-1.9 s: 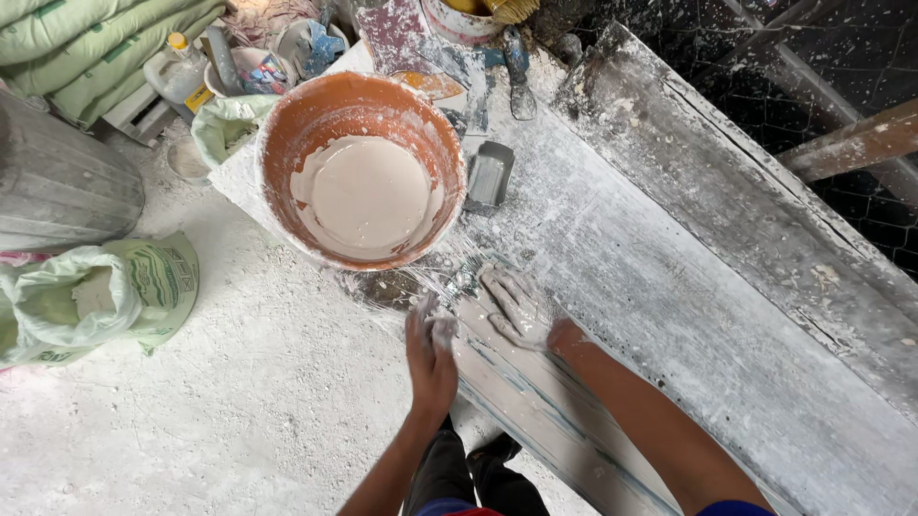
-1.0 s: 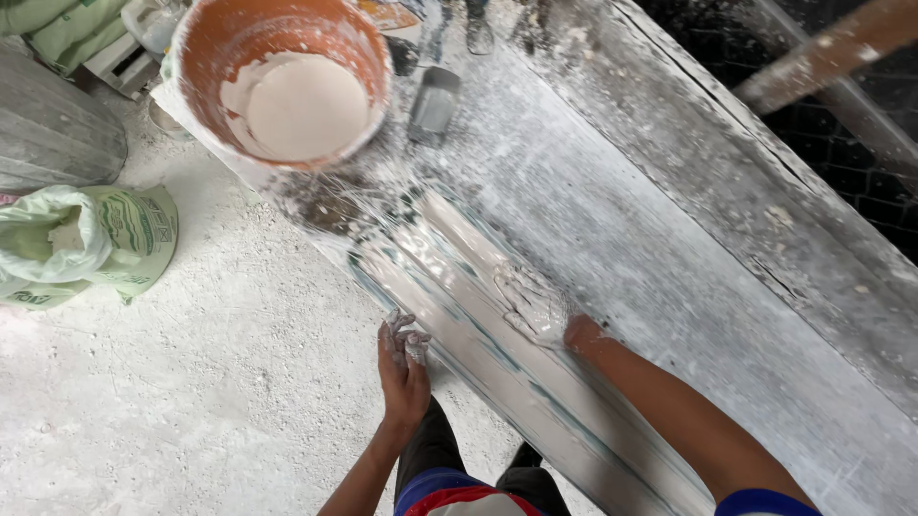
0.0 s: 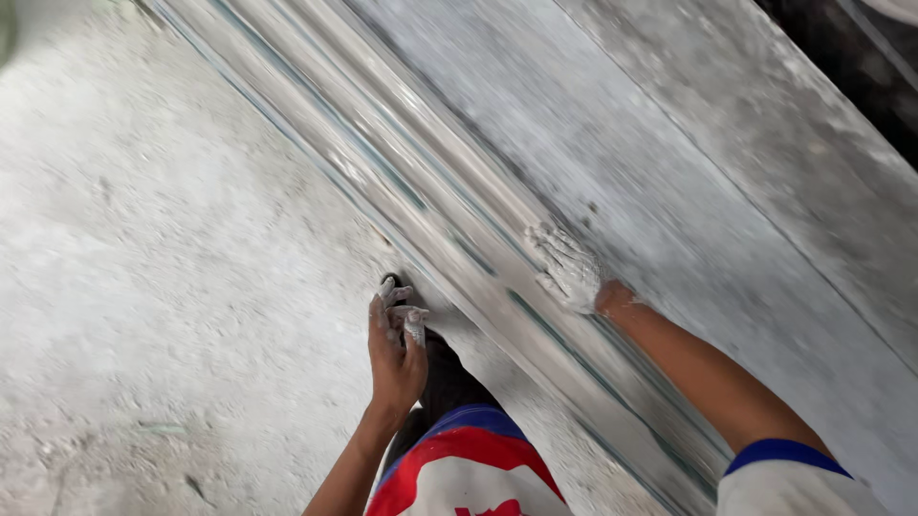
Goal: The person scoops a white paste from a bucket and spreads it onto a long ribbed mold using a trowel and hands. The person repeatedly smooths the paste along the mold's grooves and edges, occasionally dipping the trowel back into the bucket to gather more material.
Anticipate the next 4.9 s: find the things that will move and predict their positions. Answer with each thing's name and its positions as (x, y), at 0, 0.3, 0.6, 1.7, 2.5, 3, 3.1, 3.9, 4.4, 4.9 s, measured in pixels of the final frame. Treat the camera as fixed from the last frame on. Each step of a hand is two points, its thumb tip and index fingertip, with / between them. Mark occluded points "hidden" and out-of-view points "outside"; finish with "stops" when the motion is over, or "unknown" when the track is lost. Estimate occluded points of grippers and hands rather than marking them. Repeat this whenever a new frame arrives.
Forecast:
left hand: (413, 323)/(393, 288) (534, 477)/(518, 434) outside outside outside outside outside (391, 399)/(361, 375) (264, 190)/(232, 156) (135, 32)/(109, 1)
right hand: (548, 277)/(539, 238) (655, 397)/(647, 361) (748, 490)/(735, 458) outside outside (748, 489)/(772, 449) (716, 459)/(736, 420) (489, 231)/(508, 177) (340, 24)/outside outside

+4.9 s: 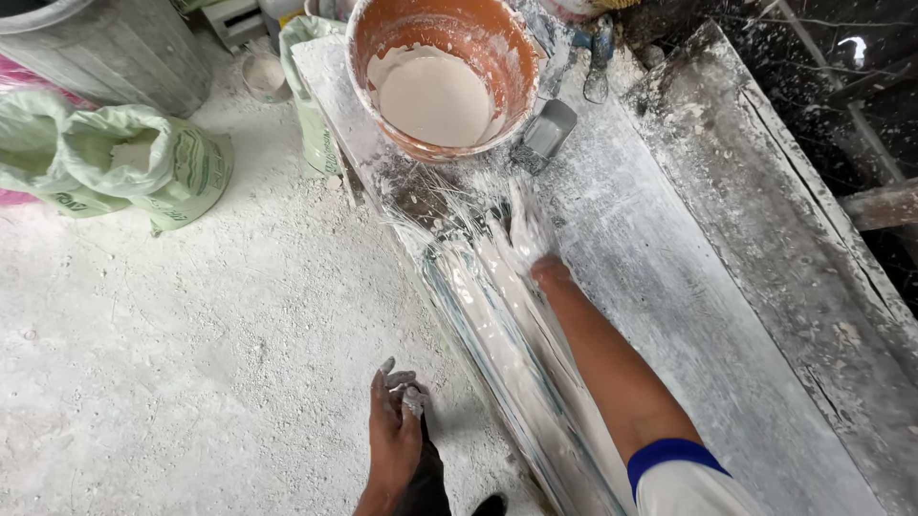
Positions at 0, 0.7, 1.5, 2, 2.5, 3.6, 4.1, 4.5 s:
left hand: (413, 399)/(394, 362) (411, 391)/(401, 346) (424, 392)/(413, 345) (428, 398)/(414, 353) outside outside outside outside
right hand: (494, 222)/(519, 179) (511, 223)/(496, 233) (474, 286)/(478, 250) (471, 302)/(479, 252) (558, 509)/(560, 452) outside outside outside

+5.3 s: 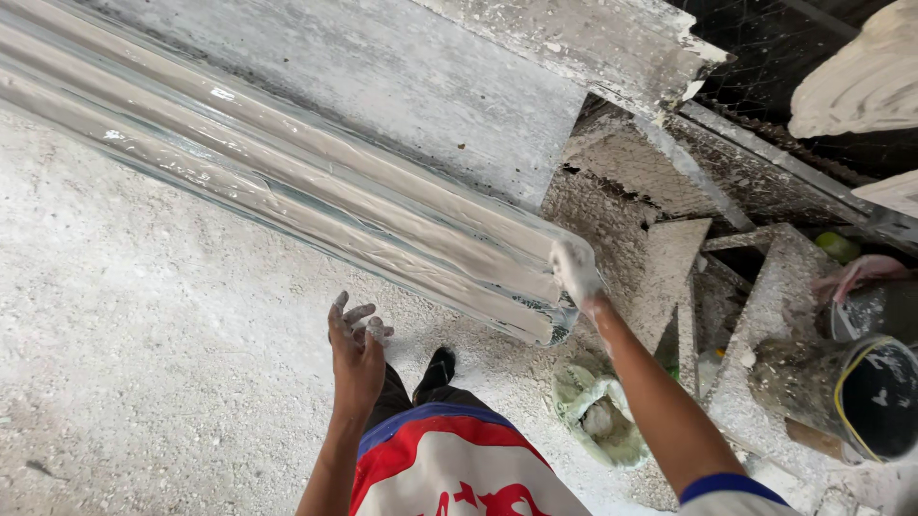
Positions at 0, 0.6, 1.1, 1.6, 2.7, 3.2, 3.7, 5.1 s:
left hand: (374, 324)/(344, 296) (391, 315)/(363, 285) (396, 321)/(367, 292) (404, 309)/(375, 280) (393, 311)/(365, 283) (391, 318)/(364, 289) (397, 315)/(370, 288) (287, 353)/(257, 334)
right hand: (557, 247)/(557, 263) (559, 298)/(557, 289) (580, 301)/(577, 285) (561, 297)/(565, 279) (554, 295)/(545, 289) (571, 302)/(562, 290) (549, 294)/(546, 289) (360, 273)/(353, 219)

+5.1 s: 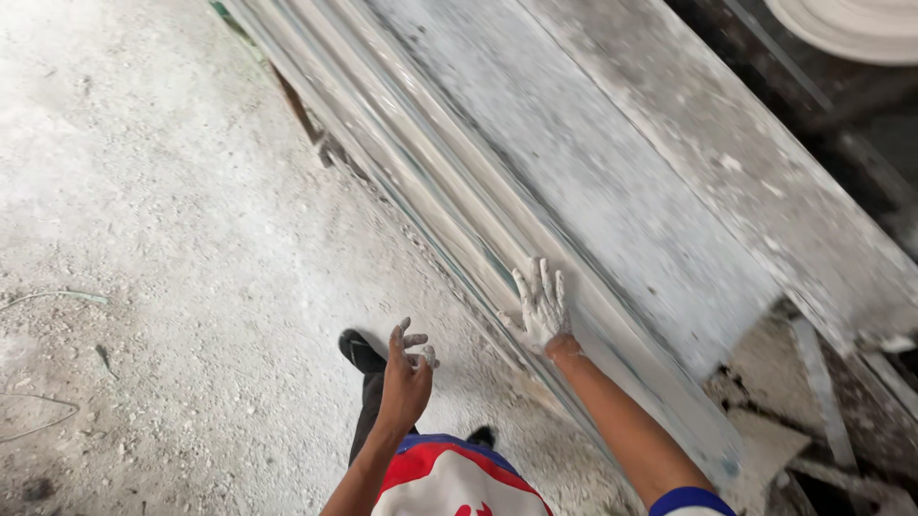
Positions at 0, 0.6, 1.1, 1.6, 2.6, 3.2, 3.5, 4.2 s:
left hand: (425, 353)/(406, 322) (227, 215)/(203, 196) (165, 53)/(143, 37) outside outside outside outside outside
right hand: (501, 314)/(521, 266) (391, 162)/(411, 113) outside outside outside outside outside outside

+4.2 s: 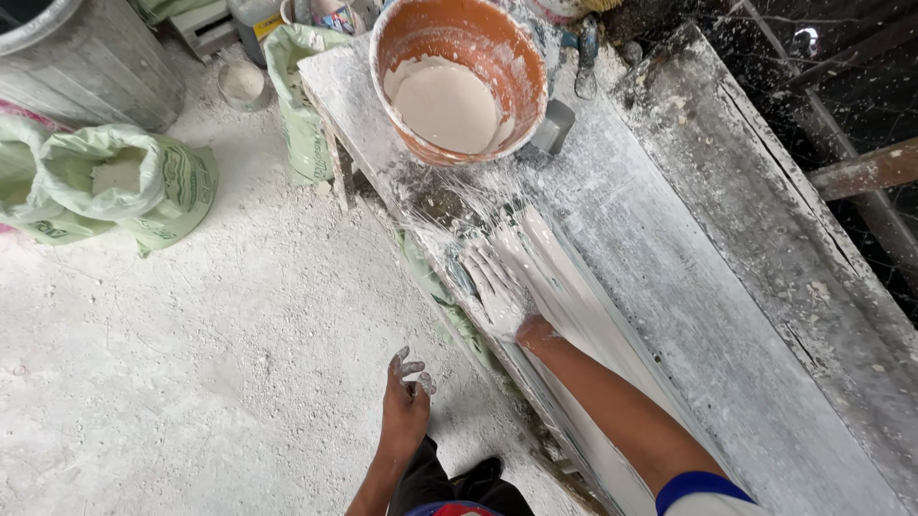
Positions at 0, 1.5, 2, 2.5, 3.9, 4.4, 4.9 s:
left hand: (421, 387)/(405, 349) outside outside outside outside outside outside
right hand: (472, 297)/(470, 258) outside outside outside outside outside outside

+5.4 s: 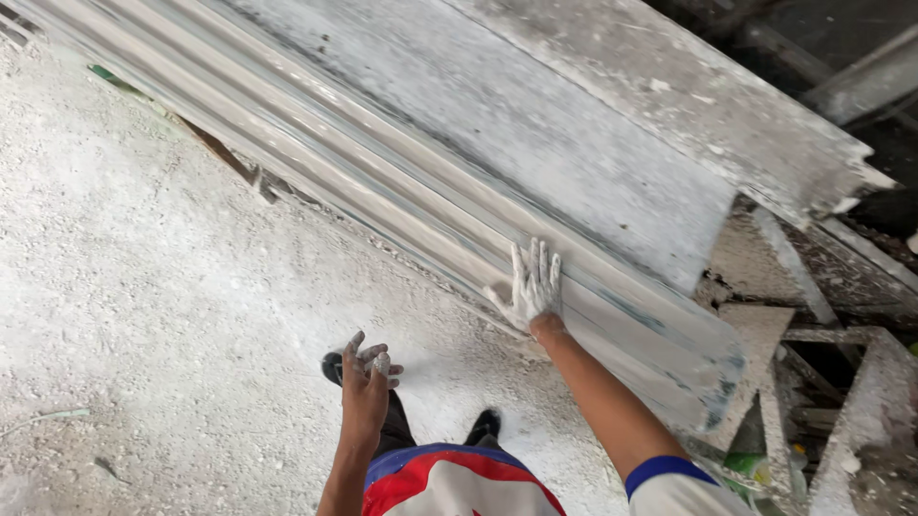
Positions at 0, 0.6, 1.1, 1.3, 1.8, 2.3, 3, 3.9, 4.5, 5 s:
left hand: (381, 355)/(359, 334) (164, 265)/(143, 251) (38, 156)/(20, 148) outside outside outside outside outside outside outside
right hand: (487, 289)/(517, 241) (316, 180)/(346, 127) (159, 72)/(185, 14) (85, 13)/outside outside outside outside outside outside outside

